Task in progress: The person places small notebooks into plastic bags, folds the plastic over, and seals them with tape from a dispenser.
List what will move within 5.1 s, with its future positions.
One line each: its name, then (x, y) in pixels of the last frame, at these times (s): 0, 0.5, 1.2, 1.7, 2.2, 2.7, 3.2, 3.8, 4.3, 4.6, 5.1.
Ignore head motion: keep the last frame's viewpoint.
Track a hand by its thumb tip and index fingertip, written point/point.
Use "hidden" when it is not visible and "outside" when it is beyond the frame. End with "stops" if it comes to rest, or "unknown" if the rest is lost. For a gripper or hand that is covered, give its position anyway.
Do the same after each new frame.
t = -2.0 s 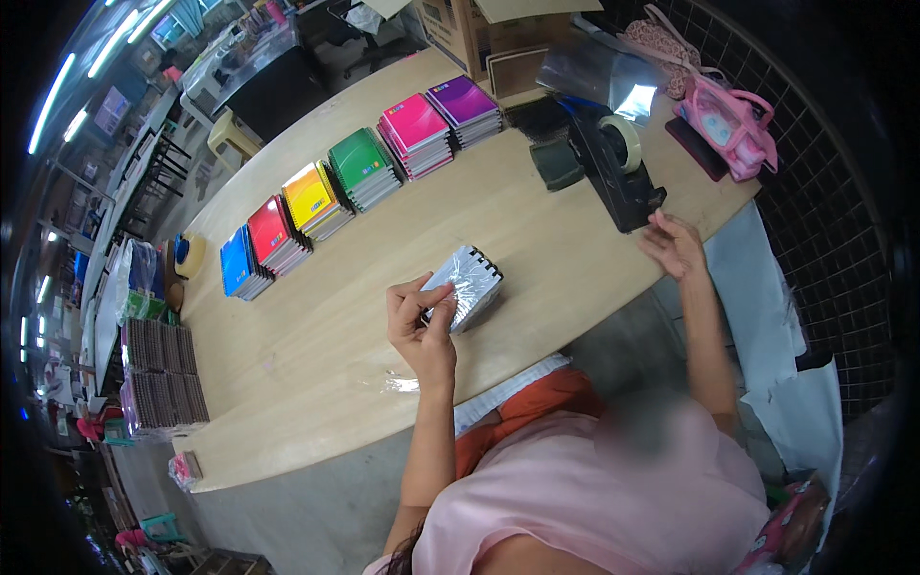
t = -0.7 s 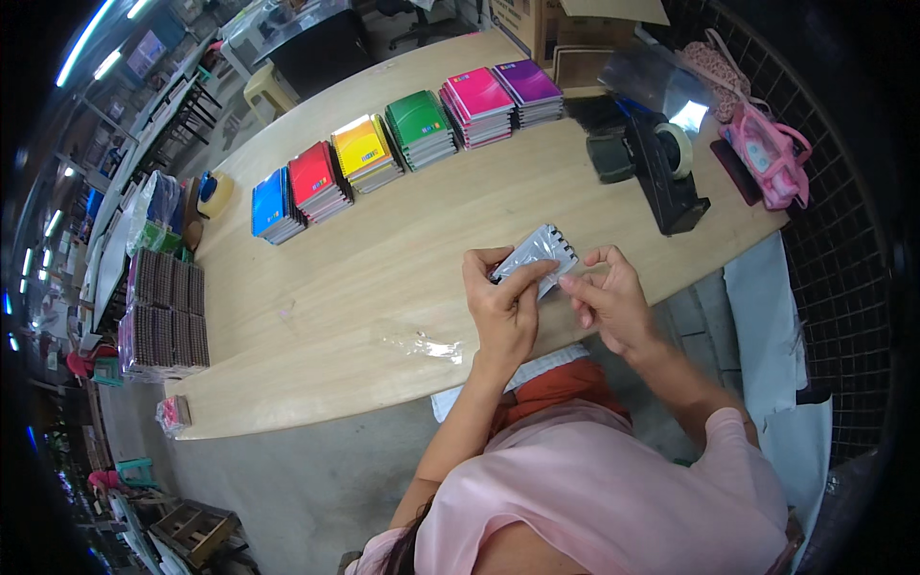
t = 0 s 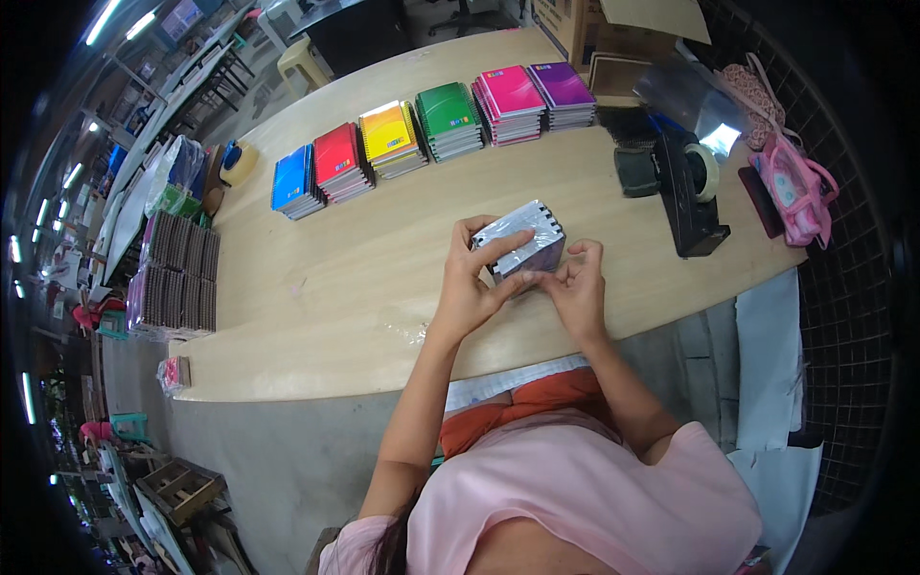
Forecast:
plastic-wrapped notebook pack with purple cover: (520, 241) (532, 251) (192, 344) (124, 287) stops
blue spiral notebook: (290, 177) (290, 177) (290, 177) (290, 177) (290, 177) (290, 177) (290, 177) (293, 160) (356, 219) (363, 225) (378, 245)
red spiral notebook: (336, 152) (336, 152) (336, 152) (336, 152) (336, 152) (336, 152) (336, 152) (336, 152) (336, 152) (333, 155) (409, 225)
left hand: (529, 280)/(527, 235) (519, 333)/(493, 287) (201, 363)/(194, 365) (116, 294)/(119, 303) (87, 338)/(94, 347) (289, 193)/(271, 184) (281, 175)/(271, 188) (295, 171)/(276, 170) (339, 221)/(355, 207) (338, 215)/(366, 205) (378, 213)/(403, 205)
right hand: (536, 273)/(568, 254) (561, 241)/(530, 242) (401, 380)/(377, 331) (410, 390)/(386, 349) (410, 404)/(382, 365) (414, 370)/(400, 346) (591, 252)/(587, 247) (469, 270)/(463, 264) (342, 171)/(332, 160) (340, 154)/(326, 152) (397, 161)/(378, 159)

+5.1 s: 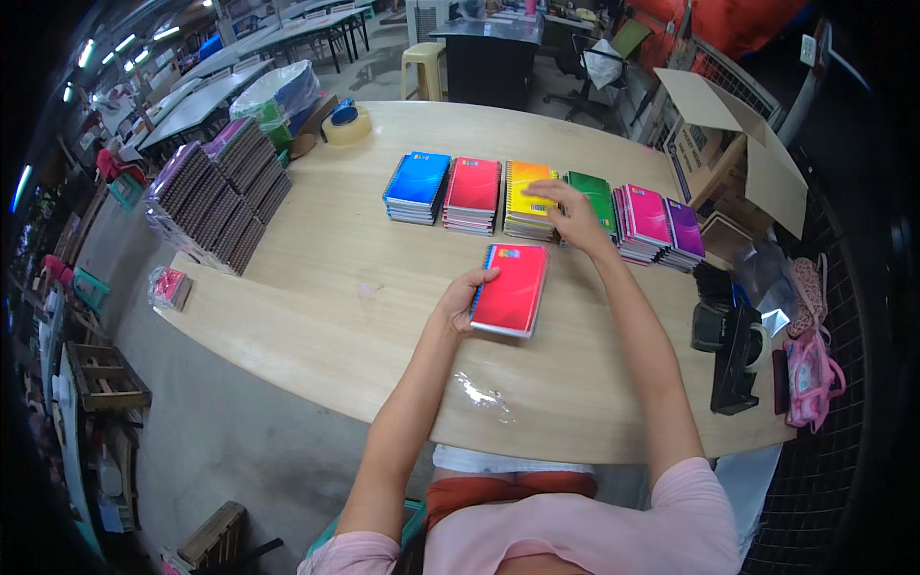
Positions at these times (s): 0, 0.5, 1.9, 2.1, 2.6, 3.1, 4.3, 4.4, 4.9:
blue spiral notebook: (479, 295) (493, 305) (543, 345) (545, 346) (551, 341) hidden hidden hidden hidden
red spiral notebook: (510, 289) (510, 283) (595, 319) (596, 320) (592, 306) (603, 303) hidden hidden hidden
yellow spiral notebook: (530, 188) (509, 220) (537, 283) (539, 284) (532, 277) hidden hidden hidden hidden
green spiral notebook: (594, 197) (594, 197) (562, 304) (564, 305) (560, 294) (586, 293) hidden hidden hidden
pink spiral notebook: (647, 214) (647, 214) (647, 214) (641, 209) (661, 197) (562, 294) (583, 306) (592, 307) (604, 317)
left hand: (490, 264)/(514, 268) (472, 254)/(504, 249) (561, 297)/(568, 289) (562, 298)/(567, 288) (559, 287)/(560, 273) (554, 291)/(571, 293) (587, 318)/(568, 272) (587, 318)/(573, 273) (598, 339)/(581, 283)
right hand: (534, 227)/(518, 214) (538, 252)/(527, 241) (632, 236)/(643, 217) (625, 236)/(639, 219) (674, 221)/(681, 177) (558, 350)/(543, 308) (594, 300)/(587, 283) (589, 309)/(595, 287) (616, 307)/(590, 280)

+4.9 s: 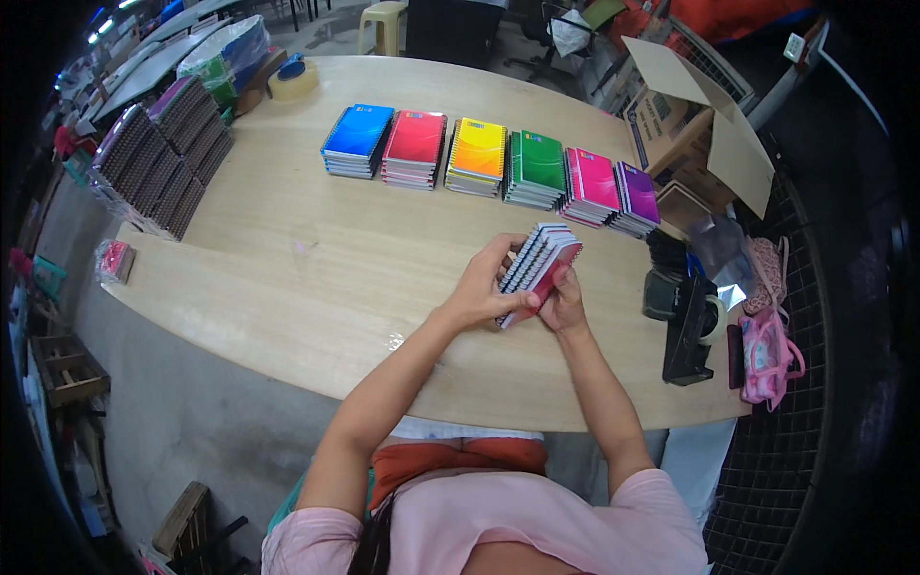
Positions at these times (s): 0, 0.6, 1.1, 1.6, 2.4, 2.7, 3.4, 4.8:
pink spiral notebook: (551, 277) (502, 256) (499, 254) (499, 257) (519, 283) hidden hidden hidden
red spiral notebook: (415, 137) (415, 137) (415, 137) (418, 136) (559, 299) (542, 306) (545, 281) (524, 271)
left hand: (542, 300)/(526, 240) (502, 239)/(500, 239) (494, 232)/(495, 234) (502, 234)/(498, 236) (527, 258)/(546, 278) (535, 279)/(550, 293) (545, 292)/(524, 245) (522, 251)/(521, 251)
right hand: (563, 268)/(536, 239) (552, 215)/(558, 205) (479, 185)/(477, 154) (437, 154)/(426, 146) (571, 263)/(576, 268) (555, 259)/(550, 263) (541, 286)/(554, 248) (647, 180)/(653, 185)

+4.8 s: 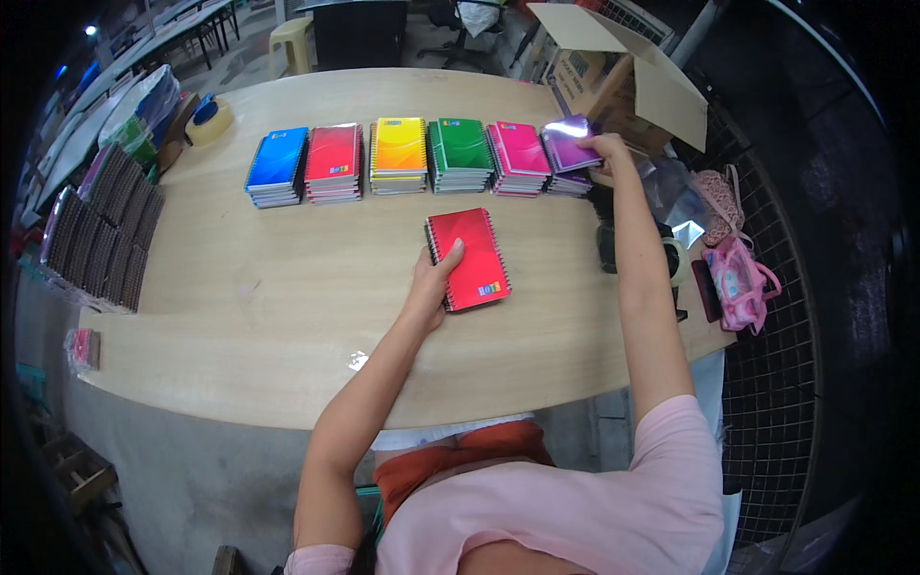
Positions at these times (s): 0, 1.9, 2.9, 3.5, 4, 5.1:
blue spiral notebook: hidden (374, 354) (385, 349) (386, 349) (358, 324) (337, 328)
clear plastic wrapping sheet: hidden (657, 197) (659, 197) (670, 200) (691, 203) (596, 244)
left hand: (461, 239)/(462, 238) (356, 320)/(372, 313) (370, 315)/(381, 308) (367, 317)/(381, 312) (344, 290)/(346, 294) (309, 304)/(328, 289)
right hand: (577, 139)/(585, 143) (691, 210)/(694, 207) (686, 216)/(691, 212) (705, 214)/(706, 211) (695, 235)/(697, 231) (609, 285)/(617, 277)

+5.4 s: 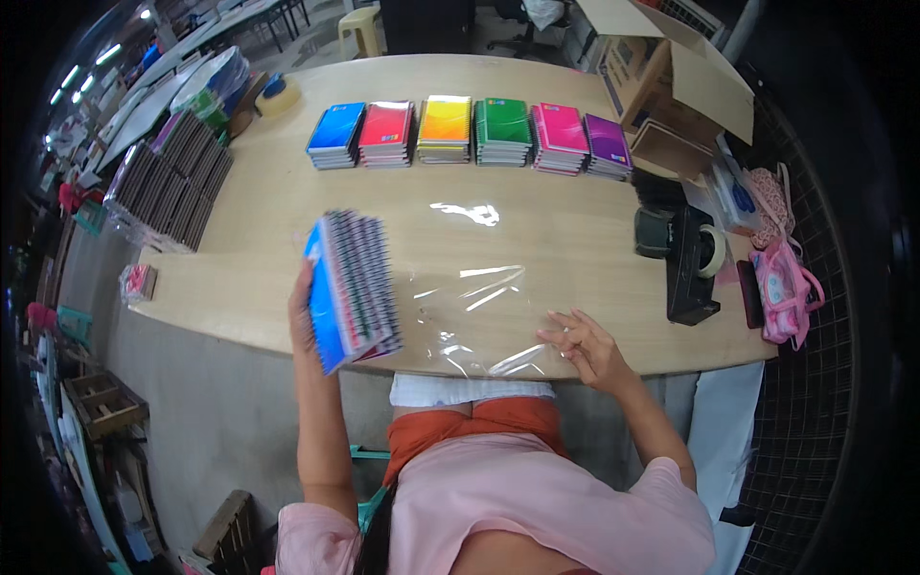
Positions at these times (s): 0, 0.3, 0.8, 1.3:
blue spiral notebook: (326, 299) (469, 269) (536, 295) (538, 301)
left hand: (305, 259)/(340, 244) (459, 236)/(450, 221) (538, 322)/(525, 223) (536, 306)/(515, 234)
right hand: (569, 346)/(567, 345) (568, 357)/(558, 346) (537, 296)/(569, 232) (541, 310)/(570, 247)

